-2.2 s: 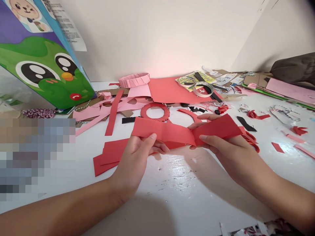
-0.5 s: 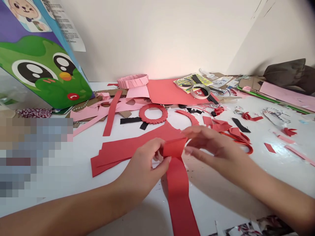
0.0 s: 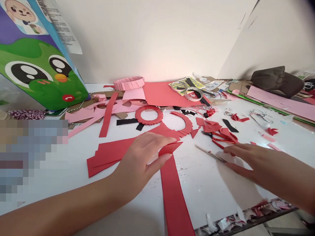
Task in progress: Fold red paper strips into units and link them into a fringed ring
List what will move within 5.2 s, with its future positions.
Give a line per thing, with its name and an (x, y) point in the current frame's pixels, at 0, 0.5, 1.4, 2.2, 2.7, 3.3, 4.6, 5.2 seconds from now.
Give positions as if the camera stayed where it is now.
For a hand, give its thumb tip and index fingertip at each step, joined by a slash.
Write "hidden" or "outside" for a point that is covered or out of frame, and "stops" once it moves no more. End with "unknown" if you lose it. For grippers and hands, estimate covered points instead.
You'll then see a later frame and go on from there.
long red paper strip: (172, 187) (175, 194) (180, 189) (180, 190) (181, 192) (180, 195) (168, 183) (168, 183)
metal craft knife: (219, 159) (207, 177) (195, 168) (196, 168) (201, 168) (211, 170) hidden hidden
short red paper piece: hidden hidden hidden hidden hidden hidden (173, 138) (175, 155)
left hand: (168, 152)/(177, 143) (166, 153)/(175, 157) (168, 186)/(182, 185) (171, 187)/(179, 176) (173, 188)/(179, 176) (172, 186)/(178, 175) (158, 142)/(156, 144) (163, 145)/(164, 157)
right hand: (230, 155)/(220, 159) (235, 185)/(209, 181) (221, 184)/(189, 169) (220, 176)/(191, 169) (227, 177)/(196, 168) (244, 183)/(207, 164) (195, 132)/(201, 140) (183, 144)/(187, 154)

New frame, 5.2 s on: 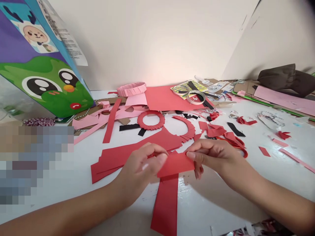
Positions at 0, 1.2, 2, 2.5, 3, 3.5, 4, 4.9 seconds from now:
short red paper piece: (176, 163) (171, 170) (168, 171) (168, 172) (171, 176) (172, 162) (197, 132) (179, 153)
left hand: (163, 152)/(165, 164) (175, 159)/(175, 171) (177, 164)/(172, 181) (177, 163)/(170, 181) (177, 167)/(171, 187) (173, 159)/(171, 169) (172, 174)/(168, 158) (165, 160)/(168, 179)
right hand: (183, 152)/(188, 162) (187, 174)/(175, 171) (175, 174)/(175, 172) (175, 173)/(174, 173) (179, 168)/(175, 171) (180, 174)/(177, 149) (202, 128)/(201, 136) (187, 148)/(185, 149)

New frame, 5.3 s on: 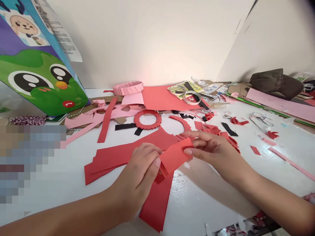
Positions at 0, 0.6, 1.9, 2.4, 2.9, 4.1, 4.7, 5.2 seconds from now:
long red paper strip: (158, 195) (165, 183) (164, 191) (167, 174) (169, 178) (168, 170) (173, 179) (170, 161)
metal craft knife: (201, 148) (201, 148) hidden (222, 162) (191, 181) (216, 157) (189, 153) (189, 153)
short red paper piece: (176, 155) (224, 111) hidden hidden hidden hidden hidden hidden
left hand: (157, 156)/(158, 179) (163, 174)/(170, 169) (164, 170)/(167, 163) (162, 160)/(162, 153) (165, 164)/(164, 162) (165, 153)/(162, 144) (170, 155)/(168, 156) (173, 167)/(173, 179)
right hand: (181, 149)/(178, 137) (231, 116)/(223, 117) (179, 162)/(175, 157) (227, 168)/(231, 172) (211, 187)/(186, 183) (217, 162)/(209, 156) (199, 191)/(184, 196) (189, 182)/(179, 184)

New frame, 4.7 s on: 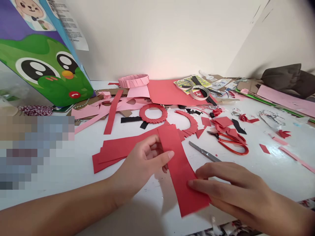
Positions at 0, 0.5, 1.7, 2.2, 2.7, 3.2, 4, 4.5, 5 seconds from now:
long red paper strip: (182, 170) (179, 154) (177, 147) (179, 145) (180, 147) (182, 148) (180, 147) (176, 146) (190, 165)
left hand: (178, 148)/(176, 148) (181, 160)/(181, 171) (183, 162)/(182, 172) (175, 158)/(179, 182) (183, 163)/(181, 178) (182, 164)/(183, 178) (186, 178)/(180, 195) (186, 174)/(178, 187) (173, 151)/(174, 150)
right hand: (209, 183)/(193, 188) (198, 174)/(187, 176) (191, 164)/(191, 172) (192, 164)/(196, 174) (191, 165)/(196, 174) (183, 165)/(189, 177) (183, 171)/(191, 192) (186, 167)/(201, 184) (199, 152)/(189, 148)

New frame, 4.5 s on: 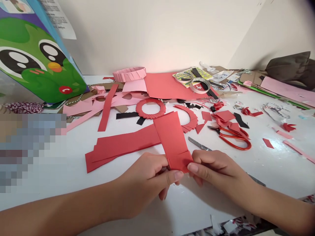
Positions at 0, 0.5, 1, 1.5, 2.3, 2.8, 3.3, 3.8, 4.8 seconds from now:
long red paper strip: (173, 142) (189, 163) (186, 155) (173, 156) (172, 193) (170, 194) (176, 195) (174, 195) (177, 179)
metal craft knife: (203, 147) (203, 147) (203, 147) (203, 147) (203, 147) (223, 158) (197, 171) (205, 172) (200, 172)
left hand: (184, 172)/(175, 187) (170, 149)/(171, 147) (184, 170)/(180, 167) (183, 175)/(173, 169) (162, 157)/(167, 153) (169, 162)/(173, 161) (172, 161)/(174, 162) (172, 171)/(174, 170) (171, 192)/(178, 178)
right hand: (184, 165)/(201, 183) (199, 148)/(187, 145) (195, 165)/(196, 140) (191, 160)/(188, 138) (188, 171)/(168, 156) (234, 161)/(227, 163) (225, 182)/(194, 172) (231, 183)/(193, 166) (224, 190)/(192, 168)

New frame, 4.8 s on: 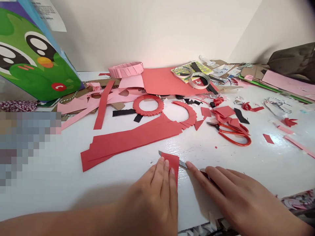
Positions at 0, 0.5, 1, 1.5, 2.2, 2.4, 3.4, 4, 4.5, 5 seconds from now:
long red paper strip: (174, 177) (175, 181) (176, 180) (175, 189) (174, 178) (174, 172) (170, 158) (163, 164) (169, 167) (168, 168)
metal craft knife: (198, 170) (205, 171) (223, 159) (209, 149) stops
small red paper offcut: hidden hidden (172, 161) (171, 165) (218, 121) (216, 125) stops
left hand: (168, 191)/(175, 175) (167, 191)/(174, 173) (163, 191)/(175, 174) (161, 187)/(166, 195) (165, 176)/(162, 177) (173, 169)/(167, 156) (169, 152)/(167, 154) (167, 143)/(170, 170) (179, 157)/(168, 169) (179, 156)/(169, 175)
right hand: (222, 187)/(190, 166) (231, 184)/(196, 166) (258, 171)/(224, 153) (185, 173)/(169, 163) (227, 130)/(218, 130) (194, 146)/(191, 148) (195, 146)/(196, 160) (201, 166)/(177, 166) (185, 165)/(179, 163) (176, 164)/(173, 163)

